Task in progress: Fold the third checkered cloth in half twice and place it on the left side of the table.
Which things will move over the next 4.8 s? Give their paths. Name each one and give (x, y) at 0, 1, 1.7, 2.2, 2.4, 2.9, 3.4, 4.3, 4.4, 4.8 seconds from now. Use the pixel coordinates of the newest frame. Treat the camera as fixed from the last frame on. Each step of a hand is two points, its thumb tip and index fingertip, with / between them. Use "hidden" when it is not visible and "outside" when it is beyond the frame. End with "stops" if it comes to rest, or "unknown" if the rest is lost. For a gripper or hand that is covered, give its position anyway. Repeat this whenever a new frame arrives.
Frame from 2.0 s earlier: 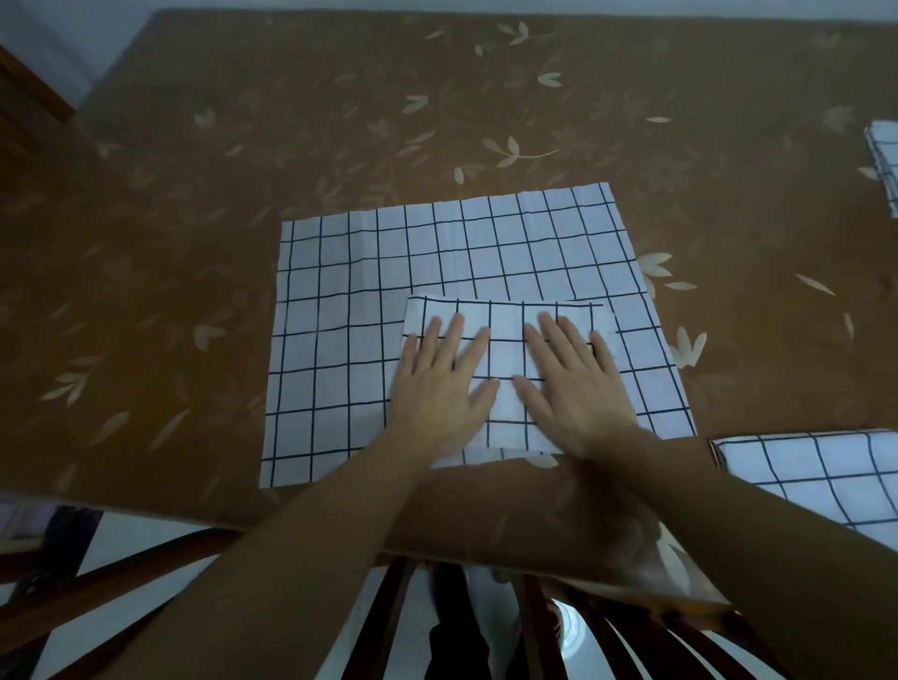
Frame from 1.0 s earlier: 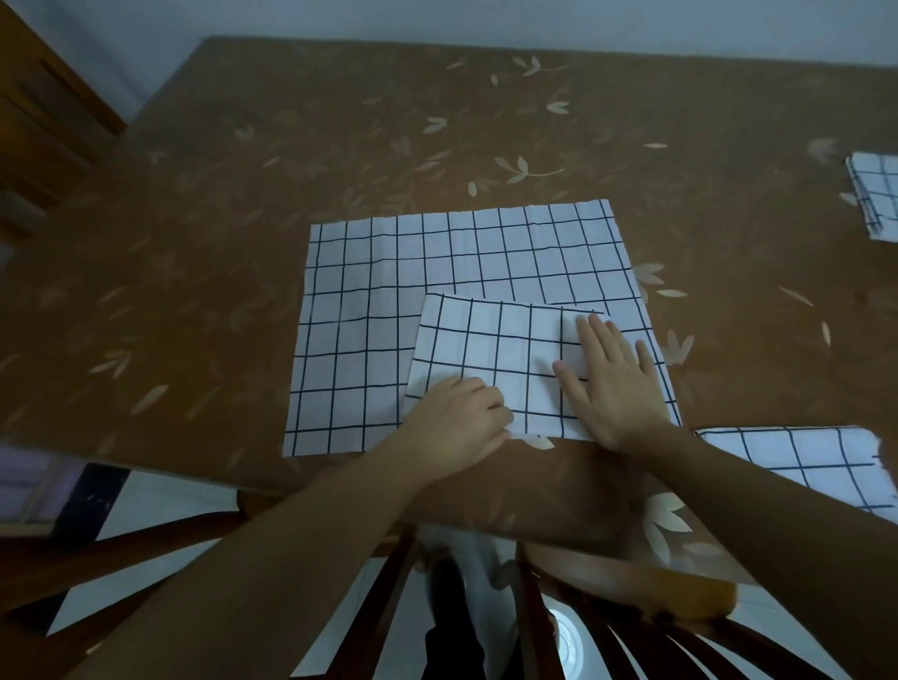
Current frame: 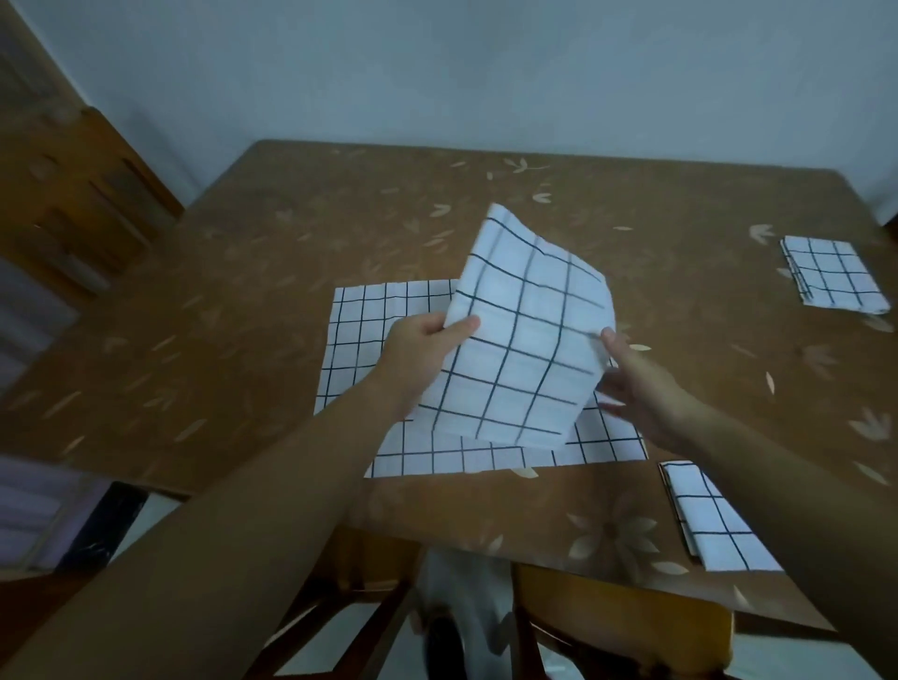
white checkered cloth: (522, 336) (483, 398) (517, 408) (513, 361) (518, 392) (389, 349) (11, 406) (90, 305) (110, 296) (181, 251)
left hand: (475, 323)/(480, 324) (475, 334)/(469, 336) (477, 347)/(472, 359) (483, 358)/(493, 369) (493, 392)/(492, 390) (334, 364)/(340, 347) outside (26, 303)/(47, 277) (49, 291)/(69, 265) (129, 240)/(143, 222)
right hand: (596, 334)/(575, 346) (516, 382)/(521, 380) (520, 315)/(532, 343) (537, 364)/(527, 372) (535, 391)/(537, 400) (425, 353)/(420, 369) (28, 413)/(20, 428) (88, 301)/(86, 307) (107, 291)/(110, 297) (183, 247)/(190, 252)

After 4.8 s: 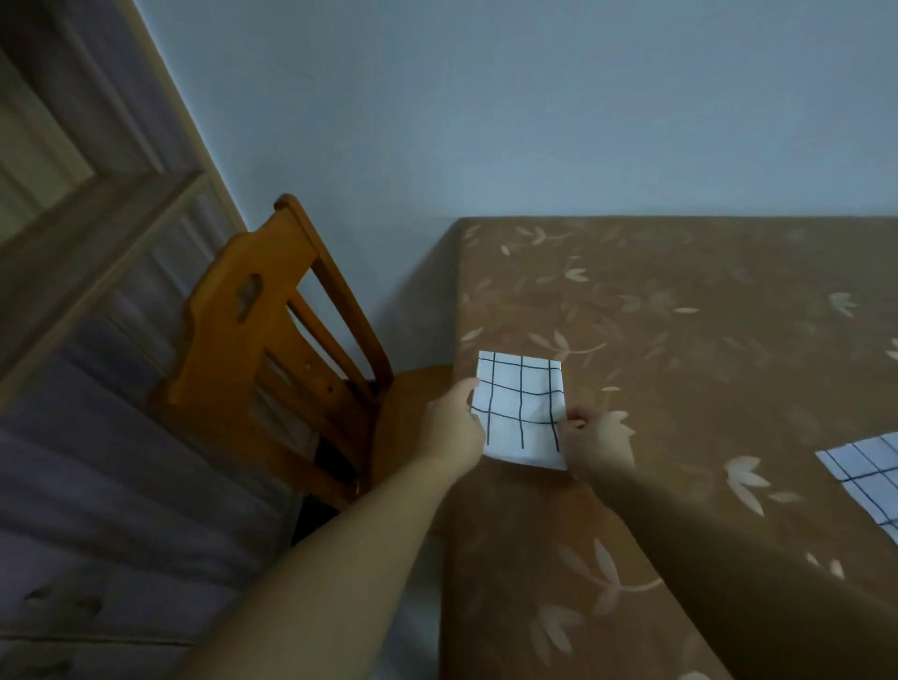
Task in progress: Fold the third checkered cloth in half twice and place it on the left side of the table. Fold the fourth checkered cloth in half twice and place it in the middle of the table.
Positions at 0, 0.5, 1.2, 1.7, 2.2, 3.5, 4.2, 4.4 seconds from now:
white checkered cloth: (519, 408) (511, 390) stops
white checkered cloth: (870, 474) (870, 474) (870, 474) (870, 474) (870, 474) (863, 498) (816, 479) (805, 467)
left hand: (470, 408)/(473, 374) (481, 416)/(472, 385) outside outside outside outside outside outside
right hand: (564, 413)/(556, 414) (575, 421)/(580, 424) outside outside outside outside outside outside

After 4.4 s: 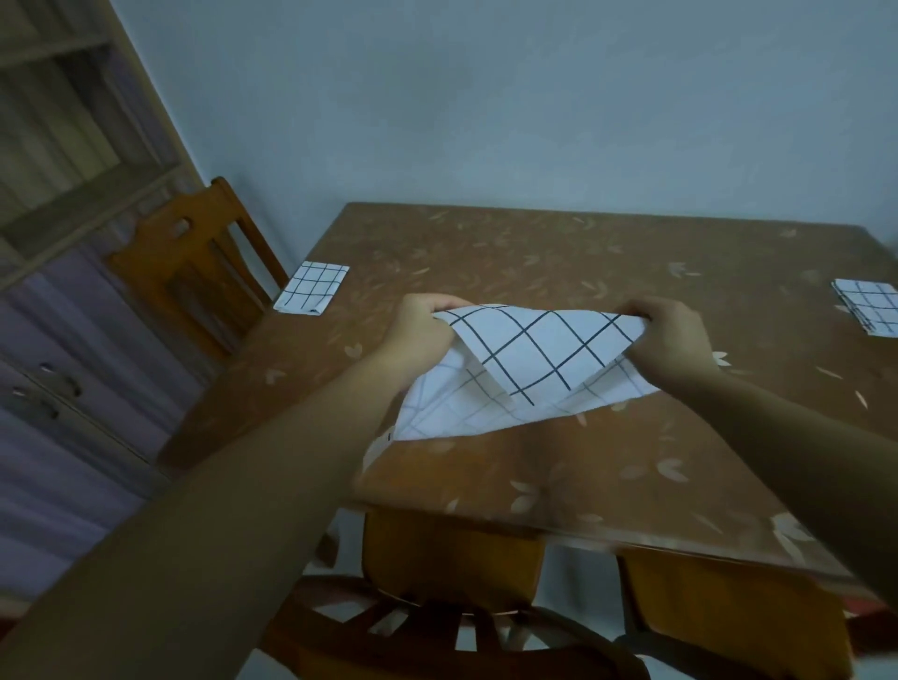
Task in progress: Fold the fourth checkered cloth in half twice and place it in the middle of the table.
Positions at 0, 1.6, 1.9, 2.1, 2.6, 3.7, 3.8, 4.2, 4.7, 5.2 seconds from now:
white checkered cloth: (522, 367) (542, 491) (572, 392) (564, 409) (545, 449) (537, 427) (533, 425) (527, 445) (519, 444) (505, 441)
left hand: (460, 325)/(482, 314) (450, 381)/(447, 362) (436, 359)/(429, 389) unknown
right hand: (628, 336)/(607, 327) (585, 363)/(600, 384) (575, 279)/(556, 293) unknown

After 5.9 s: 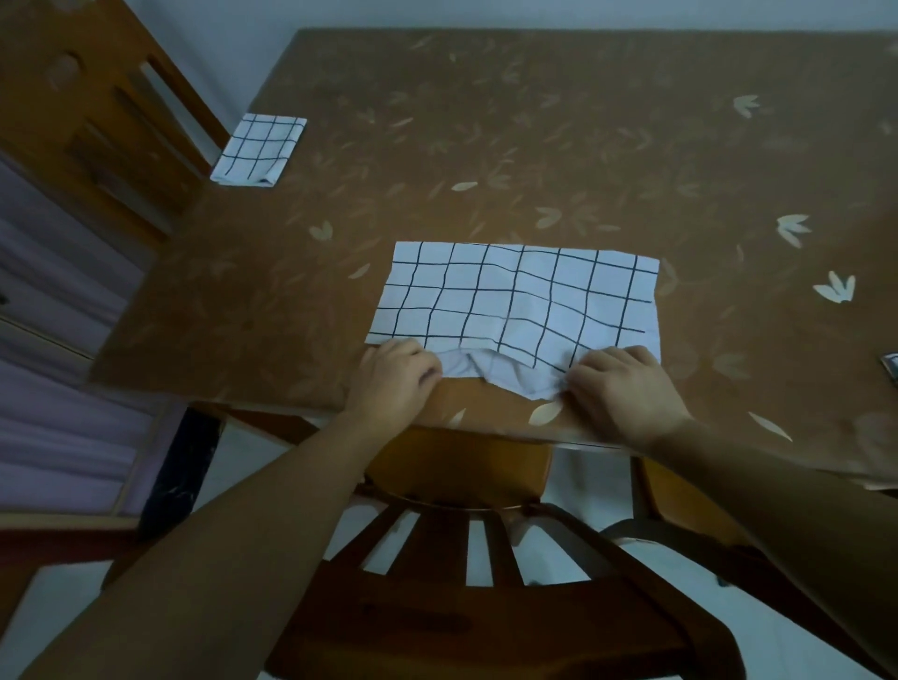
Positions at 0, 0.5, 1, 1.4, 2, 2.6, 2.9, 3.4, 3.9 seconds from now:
white checkered cloth: (516, 311) (514, 317) (522, 316) (518, 328) (523, 346) (525, 344) (522, 323) (517, 318) (517, 339)
left hand: (437, 371)/(438, 372) (425, 339)/(430, 307) (443, 325)/(445, 320) (449, 338)/(447, 336) (464, 421)/(456, 417) (468, 407)/(466, 412) (462, 383)/(454, 377) (406, 361)/(404, 365) (445, 409)/(404, 394)
right hand: (577, 393)/(584, 398) (570, 368)/(579, 332) (545, 360)/(560, 319) (580, 350)/(576, 346) (567, 419)/(565, 387) (546, 439)/(545, 392) (566, 385)/(581, 387) (656, 391)/(654, 388) (603, 409)/(615, 386)

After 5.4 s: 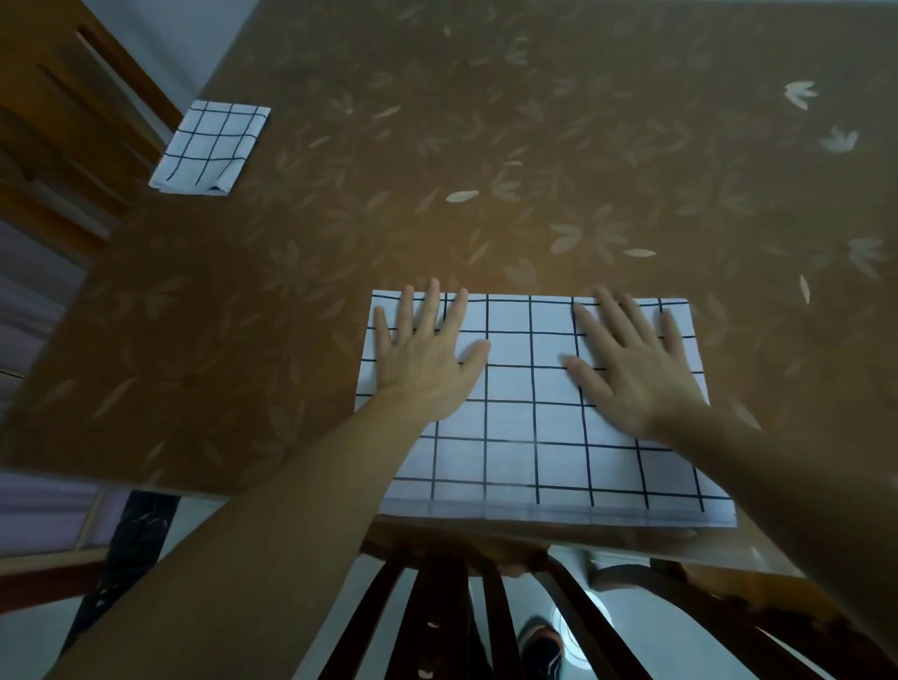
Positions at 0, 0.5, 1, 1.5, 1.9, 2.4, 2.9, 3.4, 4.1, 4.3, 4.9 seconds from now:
white checkered cloth: (536, 402) (536, 402) (536, 402) (536, 402) (536, 402) (536, 402) (531, 401) (514, 220) (586, 343) (586, 339) (613, 226)
left hand: (486, 336)/(461, 284) (491, 352)/(467, 298) (524, 367)/(511, 310) (520, 427)/(511, 365) (533, 463)/(518, 393) (532, 469)/(517, 399) (497, 453)/(488, 380) (393, 284)/(412, 299) (459, 293)/(426, 251) (461, 289)/(454, 253) (450, 170)/(440, 165)
right hand: (570, 350)/(585, 295) (615, 338)/(641, 295) (582, 364)/(585, 308) (550, 450)/(550, 377) (550, 464)/(549, 387) (544, 395)/(554, 334) (524, 316)/(533, 311) (624, 201)/(613, 215) (709, 255)/(705, 229) (739, 265)/(719, 244) (810, 120)/(836, 142)

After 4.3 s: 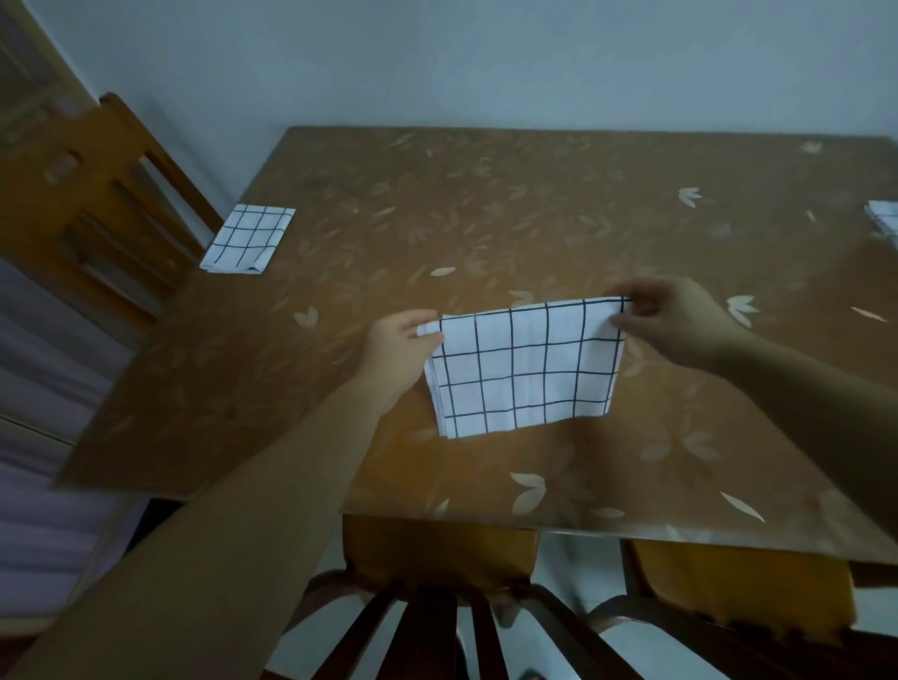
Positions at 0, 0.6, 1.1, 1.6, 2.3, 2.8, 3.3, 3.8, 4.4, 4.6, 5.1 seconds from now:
white checkered cloth: (526, 365) (523, 290) (462, 425) (475, 422) (481, 419) (481, 419) (481, 419) (477, 446) (476, 438) (464, 359) (468, 386)
left hand: (441, 334)/(435, 310) (430, 260)/(424, 258) (386, 373)/(360, 356) (458, 421)/(445, 373) (482, 473)/(474, 415) (471, 394)/(465, 353) (453, 387)/(445, 348) (473, 377)/(483, 368) (469, 381)/(462, 378) (434, 330)/(435, 332) (402, 350)/(378, 330)
right hand: (616, 312)/(603, 300) (625, 233)/(635, 244) (535, 382)/(547, 384) (552, 394)/(549, 385) (560, 409)/(545, 383) (475, 402)/(473, 363) (523, 382)/(531, 347) (535, 382)/(531, 369) (520, 346)/(520, 336) (575, 312)/(534, 343) (533, 356)/(533, 343)

